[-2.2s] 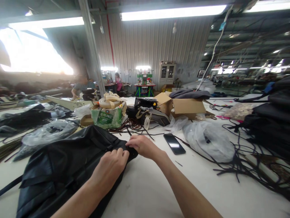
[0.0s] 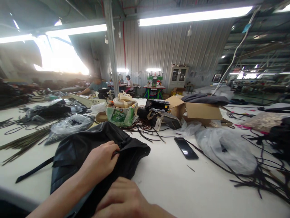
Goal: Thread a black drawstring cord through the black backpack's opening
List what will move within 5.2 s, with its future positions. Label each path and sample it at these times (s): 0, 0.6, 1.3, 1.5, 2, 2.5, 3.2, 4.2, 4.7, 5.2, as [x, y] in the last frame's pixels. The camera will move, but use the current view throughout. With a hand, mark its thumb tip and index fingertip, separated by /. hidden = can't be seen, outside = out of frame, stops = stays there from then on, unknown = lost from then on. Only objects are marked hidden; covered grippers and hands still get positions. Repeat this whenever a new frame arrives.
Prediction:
black backpack: [93, 170] [96, 183] [95, 186] [95, 185] [81, 186] [32, 206] stops
black drawstring cord: hidden [122, 147] [122, 150] [123, 151] [124, 151] [120, 139] [129, 141] [118, 146] [116, 152] [113, 152]
left hand: [116, 154]/[118, 156] [116, 150]/[115, 153] [118, 153]/[118, 157] [122, 153]/[119, 160] [124, 146]/[124, 150] [112, 135]/[110, 145] [108, 149]/[106, 154] [118, 132]/[119, 128] [114, 138]/[123, 140] [113, 140]/[121, 144]

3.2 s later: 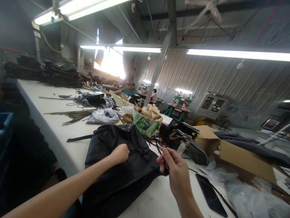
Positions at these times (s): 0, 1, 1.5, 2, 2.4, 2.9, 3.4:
black backpack: [119, 171] [119, 171] [119, 171] [119, 171] [123, 166] [123, 172] [127, 188]
black drawstring cord: [156, 153] [154, 153] [150, 157] [147, 156] [135, 153] [137, 158] [152, 176]
left hand: [132, 151]/[129, 154] [159, 141]/[154, 137] [156, 145]/[155, 149] [152, 146]/[153, 152] [142, 131]/[142, 138] [145, 131]/[146, 139] [145, 148]/[146, 156]
right hand: [163, 149]/[159, 152] [153, 145]/[148, 153] [148, 147]/[142, 155] [146, 150]/[141, 160] [123, 199]/[125, 172] [123, 198]/[118, 187] outside

